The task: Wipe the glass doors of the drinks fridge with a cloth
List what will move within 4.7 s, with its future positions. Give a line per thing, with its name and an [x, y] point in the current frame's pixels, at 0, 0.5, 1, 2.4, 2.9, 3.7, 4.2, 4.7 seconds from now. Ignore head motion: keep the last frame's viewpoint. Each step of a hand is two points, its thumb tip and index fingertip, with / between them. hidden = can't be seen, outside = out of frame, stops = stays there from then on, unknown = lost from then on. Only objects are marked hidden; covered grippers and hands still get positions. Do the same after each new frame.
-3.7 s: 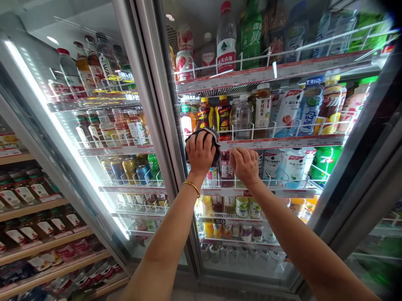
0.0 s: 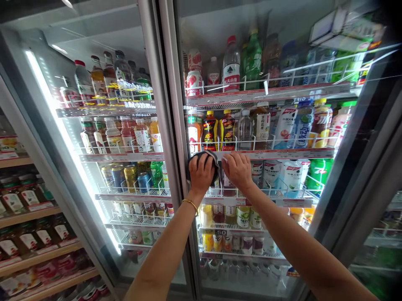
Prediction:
dark cleaning cloth: [203, 167] [213, 155] [204, 139] [201, 138] [214, 156] [212, 144] [243, 143] [240, 124]
left hand: [211, 165]/[210, 156] [223, 157]/[225, 147] [209, 135]/[203, 126] [207, 135]/[201, 125] [226, 155]/[229, 146] [222, 142]/[221, 133] [254, 145]/[257, 135] [250, 121]/[245, 110]
right hand: [225, 160]/[225, 156] [231, 153]/[231, 152] [232, 140]/[233, 142] [235, 142]/[234, 143] [240, 142]/[238, 144] [258, 139]/[259, 140] [267, 133]/[268, 136] [274, 131]/[273, 132]

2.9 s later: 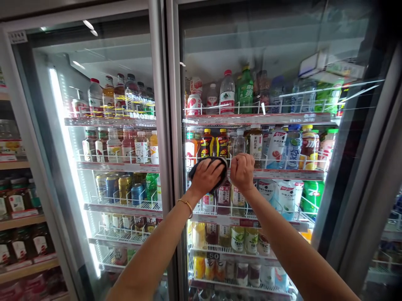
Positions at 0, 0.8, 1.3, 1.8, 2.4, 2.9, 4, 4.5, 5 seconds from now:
dark cleaning cloth: [209, 172] [207, 161] [236, 162] [234, 144] [233, 147] [244, 169] [290, 156] [280, 170] [307, 177]
left hand: [220, 172]/[224, 164] [217, 160]/[216, 151] [247, 164]/[250, 155] [243, 142]/[238, 132] [243, 143]/[238, 133] [258, 170]/[259, 161] [301, 153]/[294, 143] [291, 167]/[286, 157] [323, 179]/[328, 170]
right hand: [234, 161]/[232, 162] [251, 159]/[252, 160] [259, 154]/[260, 157] [266, 153]/[264, 154] [273, 152]/[272, 156] [278, 161]/[279, 163] [322, 166]/[316, 165] [321, 167]/[319, 168] [339, 169]/[333, 169]

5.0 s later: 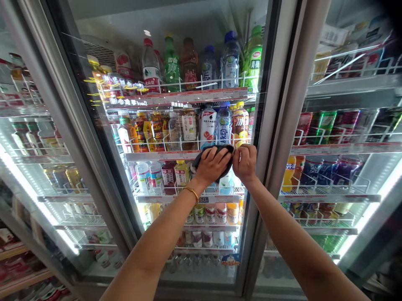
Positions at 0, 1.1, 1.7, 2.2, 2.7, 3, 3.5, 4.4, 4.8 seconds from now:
dark cleaning cloth: [214, 161] [220, 145] [245, 151] [234, 157] [239, 161] [221, 177] [218, 165] [205, 180] [217, 164]
left hand: [226, 162]/[230, 154] [232, 144]/[231, 134] [248, 157]/[241, 134] [206, 166]/[207, 155] [204, 170]/[206, 160] [204, 170]/[205, 161] [202, 170]/[202, 161] [186, 174]/[187, 165] [187, 175]/[188, 166]
right hand: [236, 153]/[234, 153] [250, 154]/[247, 156] [251, 158]/[252, 146] [222, 159]/[227, 146] [227, 164]/[231, 152] [211, 183]/[207, 172] [209, 166]/[211, 155] [198, 190]/[191, 181] [202, 167]/[206, 155]

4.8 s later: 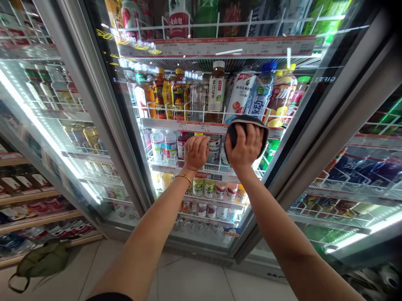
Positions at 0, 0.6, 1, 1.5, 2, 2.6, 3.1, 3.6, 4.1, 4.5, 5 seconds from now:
dark cleaning cloth: [246, 138] [247, 144] [223, 153] [211, 143] [227, 147] [219, 159] [203, 154] [210, 148] [219, 153] [189, 149] [201, 143]
left hand: [206, 147]/[208, 138] [205, 147]/[206, 141] [203, 148]/[205, 143] [184, 149]/[184, 144] [185, 150]/[186, 145] [186, 150]/[187, 145] [186, 150]/[187, 145] [186, 150]/[187, 144] [177, 149]/[179, 143] [172, 148]/[172, 144] [172, 149]/[173, 144]
right hand: [227, 140]/[234, 126] [229, 148]/[236, 135] [211, 160]/[208, 148] [197, 147]/[202, 134] [211, 150]/[216, 139] [206, 165]/[206, 154] [192, 161]/[192, 149] [197, 147]/[203, 135] [206, 157]/[209, 145] [179, 157]/[179, 145] [187, 145]/[195, 134]

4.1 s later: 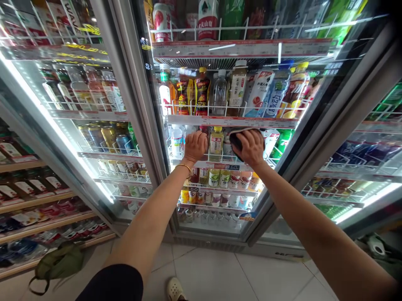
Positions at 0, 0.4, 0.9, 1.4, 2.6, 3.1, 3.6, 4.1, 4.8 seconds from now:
dark cleaning cloth: [245, 141] [217, 139] [230, 133] [234, 144] [218, 148] [212, 136] [225, 136] [208, 151] [206, 152]
left hand: [206, 140]/[206, 135] [199, 140]/[198, 136] [199, 140]/[198, 136] [199, 140]/[198, 137] [198, 141]/[197, 137] [198, 141]/[197, 136] [185, 142]/[185, 139] stops
right hand: [232, 145]/[234, 135] [207, 147]/[207, 136] [216, 135]/[222, 125] [223, 149]/[223, 139] [210, 156]/[207, 147] [202, 142]/[204, 131] [213, 140]/[216, 130] [202, 158]/[197, 150] [200, 160]/[195, 151]

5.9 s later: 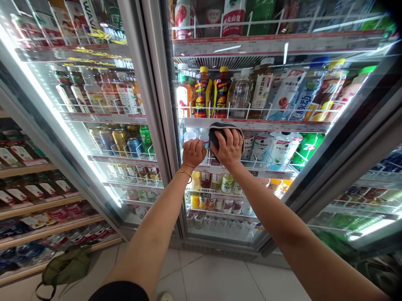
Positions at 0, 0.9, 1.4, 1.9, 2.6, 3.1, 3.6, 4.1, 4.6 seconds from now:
dark cleaning cloth: [225, 139] [209, 146] [226, 139] [221, 158] [218, 161] [196, 150] [206, 141] [207, 159] [196, 156]
left hand: [202, 147]/[202, 142] [192, 151]/[194, 145] [191, 152]/[193, 146] [191, 152]/[194, 147] [183, 153]/[186, 153] [180, 154]/[182, 156] stops
right hand: [213, 144]/[216, 132] [198, 154]/[199, 142] [212, 144]/[218, 133] [212, 164]/[209, 155] [210, 167]/[205, 159] [186, 156]/[186, 145] [195, 145]/[199, 134] [198, 165]/[196, 156] [187, 164]/[184, 155]

